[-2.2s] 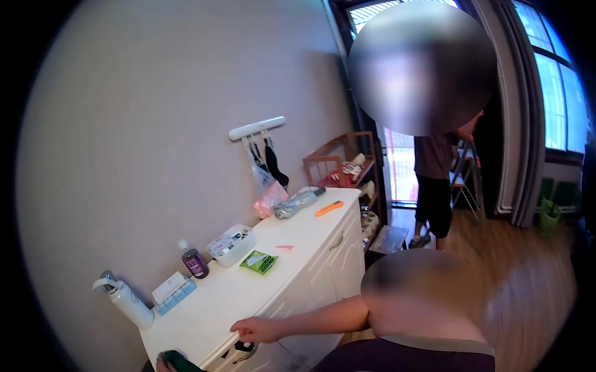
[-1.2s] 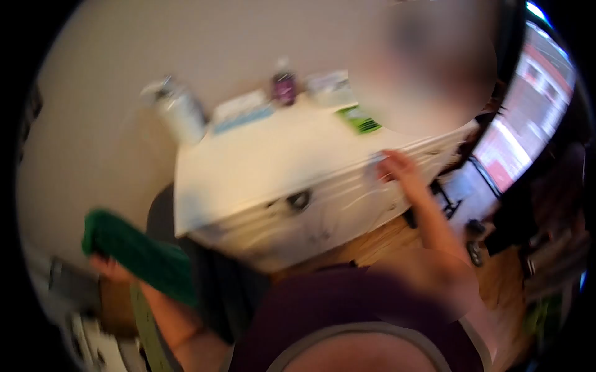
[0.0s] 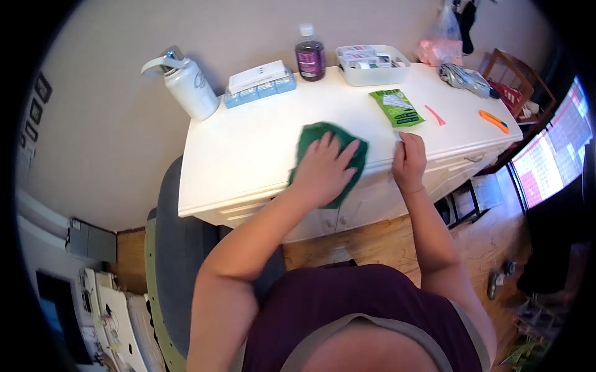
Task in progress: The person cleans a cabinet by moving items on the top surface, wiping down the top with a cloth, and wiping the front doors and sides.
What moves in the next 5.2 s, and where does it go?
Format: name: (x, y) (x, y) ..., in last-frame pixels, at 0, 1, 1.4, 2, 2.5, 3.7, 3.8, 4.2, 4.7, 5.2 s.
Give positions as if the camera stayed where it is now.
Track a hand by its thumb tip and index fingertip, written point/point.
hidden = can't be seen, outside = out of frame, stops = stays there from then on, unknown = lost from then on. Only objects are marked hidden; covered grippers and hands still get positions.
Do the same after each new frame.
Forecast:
green cloth: (330, 162) (197, 183) (193, 183) (193, 182) (198, 158) (189, 175) (190, 175) (190, 174) (203, 160) (263, 93)
blue tissue pack with white box: (259, 84) (259, 84) (247, 89) (176, 109) (176, 109) (176, 109) (176, 109) (176, 109) (231, 104) (290, 121)
left hand: (347, 168)/(347, 139) (213, 186)/(207, 159) (210, 188)/(205, 162) (207, 188)/(205, 161) (208, 158)/(212, 136) (199, 180)/(202, 155) (200, 181)/(202, 155) (201, 181)/(203, 154) (217, 162)/(217, 136) (277, 89)/(276, 74)
right hand: (402, 144)/(402, 134) (247, 93)/(246, 66) (229, 96)/(239, 75) (171, 81)/(191, 45) (161, 57)/(167, 42) (167, 62)/(168, 46) (163, 65)/(170, 42) (244, 97)/(241, 59) (288, 130)/(274, 92) (331, 158)/(322, 112)

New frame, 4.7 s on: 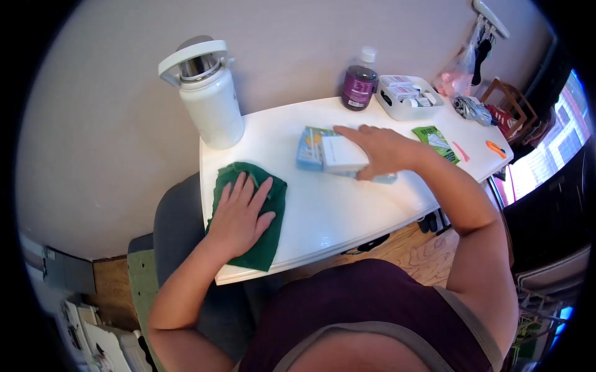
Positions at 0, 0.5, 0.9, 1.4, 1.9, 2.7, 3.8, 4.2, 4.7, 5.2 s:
green cloth: (250, 212) (302, 119) (335, 176) (270, 235) (268, 231) (280, 229) (360, 179) (380, 166) (247, 240) (266, 234)
blue tissue pack with white box: (343, 154) (402, 179) (411, 190) (359, 162) (290, 119) (290, 111) stops
purple bottle with white cap: (359, 83) (359, 83) (359, 83) (359, 83) (359, 83) (359, 83) (491, 189) (452, 142) (354, 88) (351, 86)
left hand: (270, 214)/(268, 178) (322, 117)/(315, 97) (357, 184)/(360, 154) (301, 263)/(295, 220) (301, 259)/(294, 218) (310, 252)/(305, 210) unknown
right hand: (364, 176)/(341, 127) (414, 209)/(403, 160) (425, 218)/(416, 168) (380, 178)/(349, 136) (311, 131)/(281, 101) (320, 58)/(334, 28) (503, 175)/(509, 162) (465, 122)/(469, 113) (351, 66)/(366, 58) (434, 125)/(433, 113)

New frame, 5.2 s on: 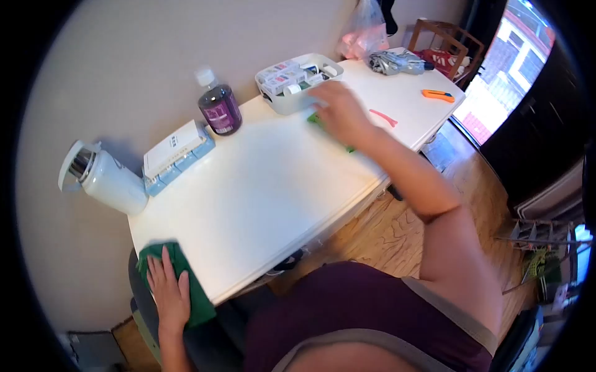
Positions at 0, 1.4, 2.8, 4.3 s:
green cloth: (177, 283) (180, 285) (302, 94) (291, 228)
green wipes packet: (328, 129) (188, 192) (191, 187) (191, 187)
white plastic basket of medicines: (298, 82) (298, 82) (401, 92) (279, 95)
left hand: (184, 272)/(165, 249) (182, 274)/(158, 259) (319, 84)/(304, 71) (295, 223)/(270, 202)
right hand: (317, 107)/(311, 93) (197, 215)/(197, 187) (433, 105)/(440, 101) (324, 105)/(319, 92)

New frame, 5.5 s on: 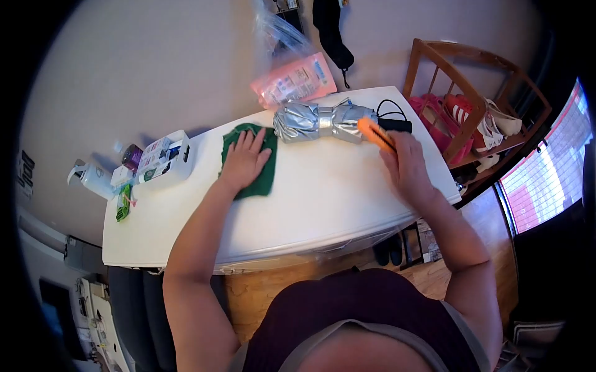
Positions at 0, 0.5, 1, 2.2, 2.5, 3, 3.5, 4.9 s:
green cloth: (250, 159) (242, 223) (281, 158) (386, 106) (418, 150) (330, 208) (187, 227) (408, 132)
orange utility knife: (377, 136) (365, 121) (429, 165) (440, 175) (444, 177) (399, 152) (259, 116) (332, 120)
folded silver umbrella: (331, 122) (329, 122) (383, 141) (382, 144) (383, 140) (336, 141) (233, 135) (236, 130)
left hand: (268, 153)/(261, 130) (255, 222)/(252, 192) (292, 157)/(298, 133) (406, 112)/(405, 94) (427, 166)/(435, 144) (352, 220)/(366, 191) (202, 228)/(199, 201) (428, 132)/(420, 110)
right hand: (385, 151)/(392, 134) (377, 140)/(374, 108) (434, 184)/(442, 151) (441, 181)/(460, 161) (441, 182)/(462, 164) (404, 173)/(410, 140) (273, 128)/(258, 104) (443, 160)/(452, 146)

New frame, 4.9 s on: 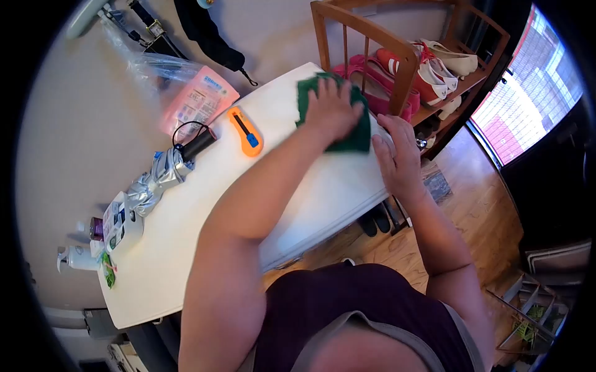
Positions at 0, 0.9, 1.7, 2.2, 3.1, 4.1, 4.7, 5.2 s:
green cloth: (333, 112) (241, 258) (148, 320) (133, 324) (152, 322) (133, 326) (156, 316) (164, 313)
left hand: (357, 105)/(342, 81) (276, 279)/(262, 248) (155, 315)/(139, 319) (125, 327)/(127, 326) (149, 324)/(144, 320) (128, 325)/(124, 325) (154, 315)/(152, 317) (162, 312)/(164, 313)
right hand: (377, 140)/(384, 118) (375, 139)/(375, 123) (167, 278)/(158, 268) (169, 273)/(163, 263) (167, 275)/(163, 265) (168, 271)/(165, 260) (169, 272)/(165, 262) (166, 277)/(163, 266)

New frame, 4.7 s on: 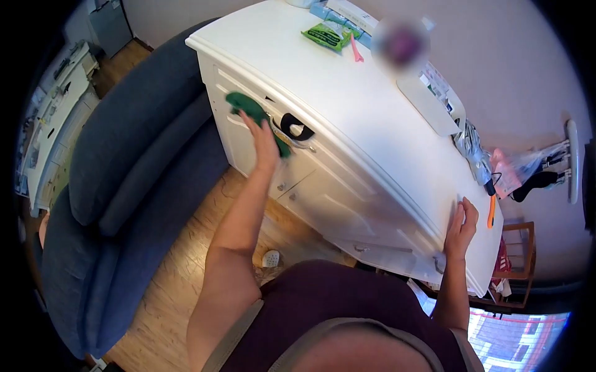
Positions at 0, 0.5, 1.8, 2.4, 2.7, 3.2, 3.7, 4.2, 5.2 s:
green cloth: (257, 121) (272, 136) (368, 195) (389, 220) (346, 175) (372, 176) (435, 245) (445, 258) (413, 244)
left hand: (262, 119)/(242, 110) (283, 136)/(263, 132) (380, 197)/(353, 183) (395, 222)/(376, 202) (350, 174)/(326, 157) (381, 172)/(349, 150) (442, 243)/(424, 225) (450, 260)/(442, 245) (422, 244)/(413, 222)
right hand: (461, 208)/(464, 201) (462, 210)/(465, 202) (485, 263)/(488, 257) (485, 262)/(488, 257) (487, 263)/(489, 257) (487, 262)/(488, 257) (487, 265)/(490, 260) (498, 275)/(498, 271) (497, 276)/(499, 273)

